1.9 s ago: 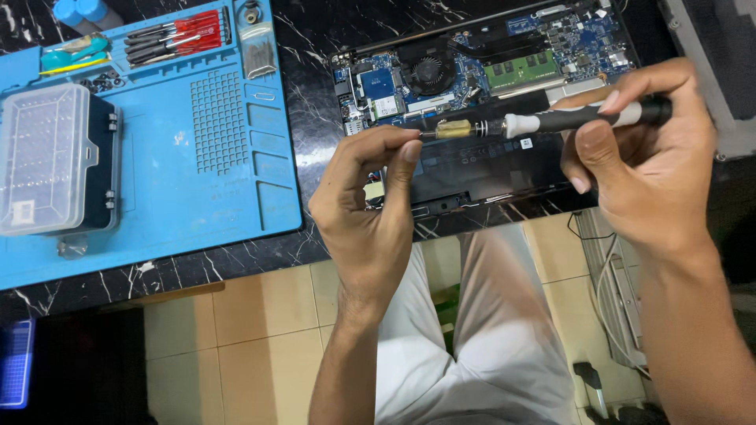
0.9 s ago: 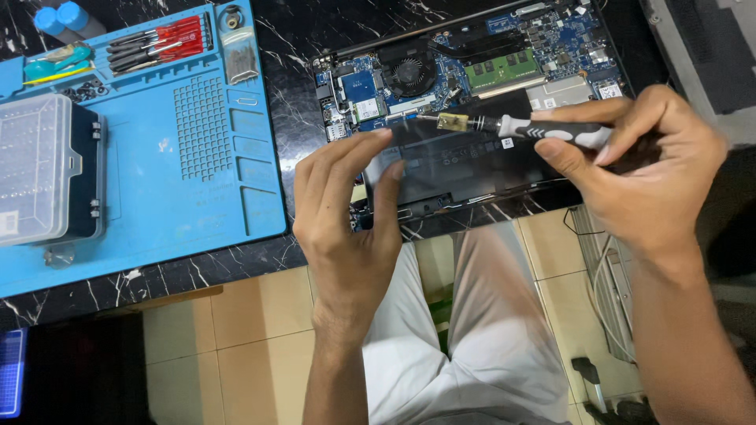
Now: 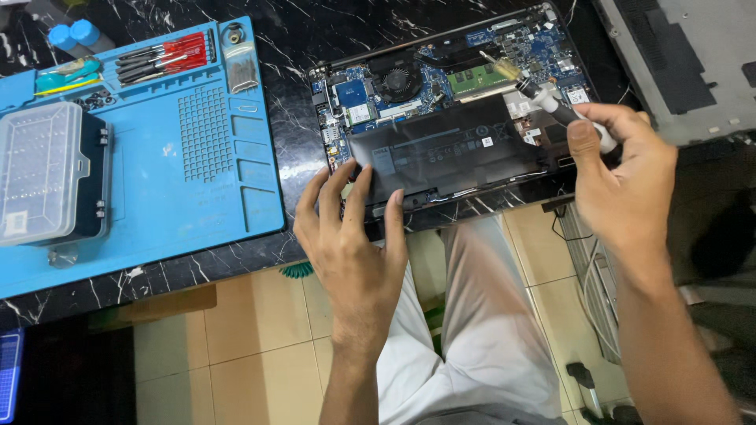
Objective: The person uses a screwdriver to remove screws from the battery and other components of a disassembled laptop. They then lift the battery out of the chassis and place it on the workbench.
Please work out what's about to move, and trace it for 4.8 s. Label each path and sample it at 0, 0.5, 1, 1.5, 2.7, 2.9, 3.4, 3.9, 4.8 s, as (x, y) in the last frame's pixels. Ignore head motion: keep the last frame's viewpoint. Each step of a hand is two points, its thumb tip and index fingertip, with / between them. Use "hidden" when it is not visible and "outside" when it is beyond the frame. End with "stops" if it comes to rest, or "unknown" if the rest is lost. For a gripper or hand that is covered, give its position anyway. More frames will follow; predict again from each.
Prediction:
black and white precision screwdriver: (553, 106) (516, 126) (540, 101) (615, 73) outside outside (611, 45) outside outside
black laptop battery: (437, 150) (435, 154) (438, 152) (437, 143) (343, 22) (346, 19) (346, 19) (348, 17) outside
left hand: (394, 193)/(368, 170) (383, 196)/(363, 190) (382, 199)/(362, 187) (380, 206)/(359, 195) (327, 52)/(295, 33) (361, 73)/(326, 41) (439, 136)/(422, 101) (305, 38)/(263, 13) outside
right hand: (573, 122)/(573, 114) (505, 162)/(535, 168) (496, 161)/(536, 166) (518, 144)/(592, 169) (402, 15)/(433, 12) (437, 53)/(474, 52) (595, 98)/(621, 110) (436, 18)/(461, 17) outside

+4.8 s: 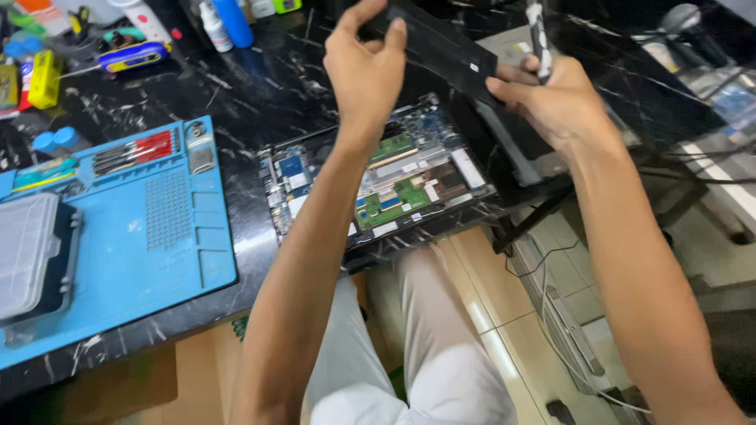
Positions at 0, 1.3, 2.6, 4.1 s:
black and white precision screwdriver: (537, 26) (513, 98) (405, 214) (448, 233)
black laptop battery: (435, 50) (551, 112) stops
left hand: (394, 32)/(380, 7) (430, 109)/(425, 103) (341, 240)/(336, 218) (374, 244)/(384, 242)
right hand: (488, 89)/(527, 78) (507, 137)/(506, 160) (416, 221)/(428, 197) (461, 234)/(475, 220)

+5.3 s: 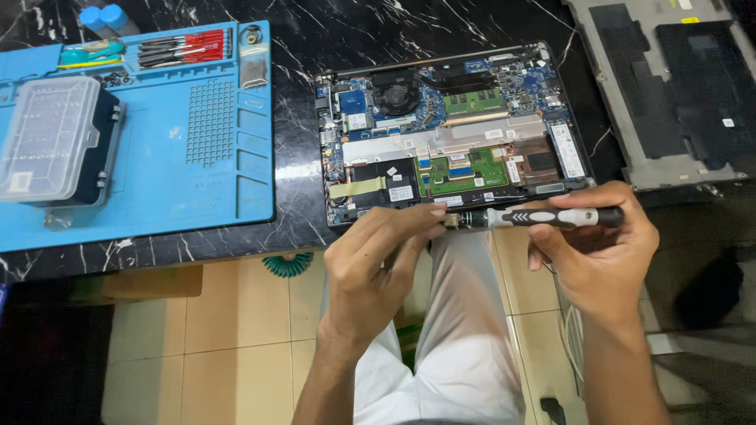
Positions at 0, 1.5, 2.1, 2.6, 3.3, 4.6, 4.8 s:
black and white precision screwdriver: (517, 217) (307, 122) (215, 95) (218, 90) (227, 96) (245, 89) (244, 88)
left hand: (425, 225)/(435, 221) (229, 133)/(240, 136) (181, 104)/(179, 107) (181, 104)/(182, 102) (154, 104)/(161, 110) (164, 158)/(168, 158) (171, 159)/(170, 160)
right hand: (532, 221)/(562, 210) (322, 131)/(326, 114) (235, 101)/(221, 89) (236, 97)/(222, 86) (240, 96)/(228, 86) (263, 91)/(249, 75) (263, 91)/(251, 77)

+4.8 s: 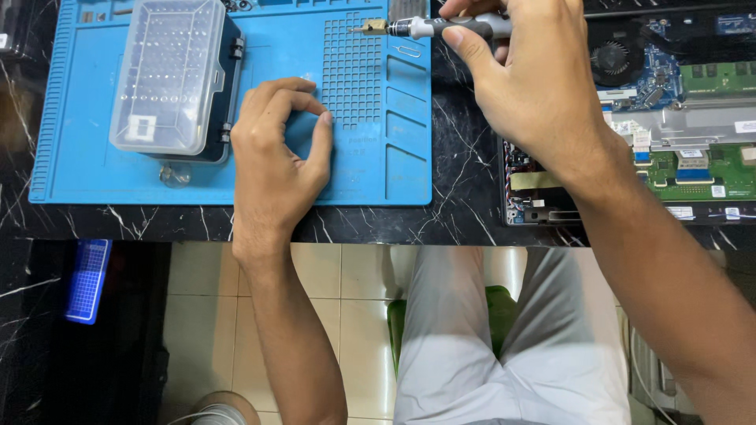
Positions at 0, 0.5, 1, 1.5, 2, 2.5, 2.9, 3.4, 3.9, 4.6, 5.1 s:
black and white precision screwdriver: (430, 27) (433, 28) (433, 30) (433, 29) (429, 34) (384, 85) (418, 32) (417, 40) (417, 39) outside outside
left hand: (320, 115)/(319, 117) (318, 113)/(319, 117) (309, 108)/(312, 109) (324, 117)/(327, 116) (314, 111)/(321, 107) (318, 102)/(322, 99) (302, 92)/(310, 93) (317, 109)/(332, 102) (278, 135)/(314, 83) (573, 139)/(595, 102) (745, 167)/outside
right hand: (452, 33)/(448, 11) (454, 33)/(450, 13) (455, 34)/(451, 13) (455, 34)/(451, 14) (449, 38)/(445, 18) (396, 86)/(396, 73) (437, 40)/(437, 21) (438, 45)/(435, 26) (437, 40)/(437, 23) outside outside

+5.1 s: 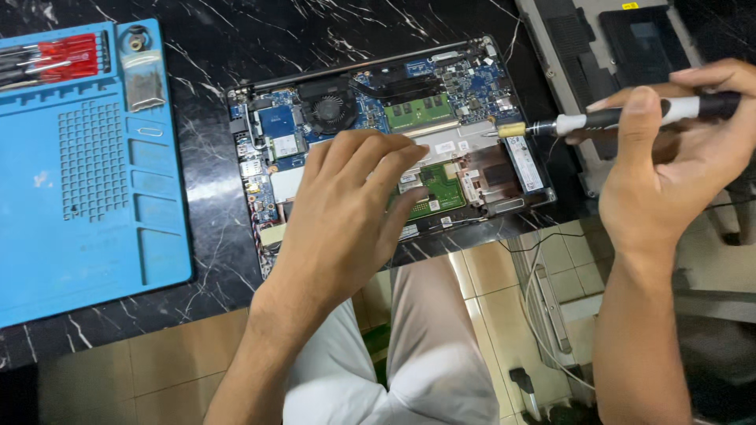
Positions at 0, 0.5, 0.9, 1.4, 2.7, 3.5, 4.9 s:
black and white precision screwdriver: (602, 118) (659, 174) (649, 179) (637, 174) (610, 155) (611, 158) (697, 205)
left hand: (423, 192)/(420, 152) (528, 226)/(530, 173) (532, 221)/(534, 183) (529, 220)/(535, 185) (529, 219)/(525, 174) (526, 220)/(525, 175) (556, 224)/(547, 189)
right hand: (641, 86)/(681, 79) (704, 126)/(740, 135) (669, 145)/(722, 142) (636, 140)/(678, 138) (621, 145)/(621, 112) (638, 166)/(634, 117) outside

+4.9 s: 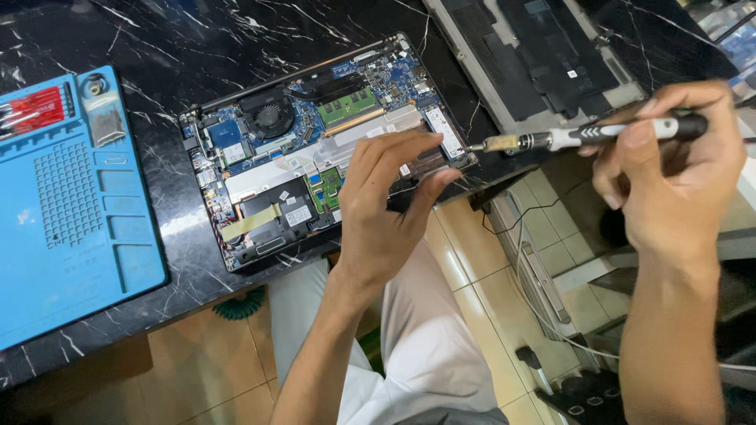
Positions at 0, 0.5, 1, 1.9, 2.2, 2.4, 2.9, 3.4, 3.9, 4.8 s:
black and white precision screwdriver: (579, 137) (501, 159) (479, 169) (457, 176) (462, 175) (469, 176) (457, 183) (466, 182) stops
left hand: (454, 169)/(440, 141) (391, 173)/(389, 166) (371, 184)/(371, 179) (349, 198)/(352, 192) (354, 202)/(356, 199) (357, 201)/(361, 198) (353, 206)/(353, 197) (358, 206)/(362, 195) (364, 204)/(367, 197) (360, 210)/(361, 201)
right hand: (631, 114)/(651, 112) (549, 150)/(560, 144) (527, 165)/(538, 156) (499, 170)/(514, 159) (502, 171)/(520, 160) (507, 176)/(525, 162) (488, 192)/(491, 169) (497, 191)/(506, 175) stops

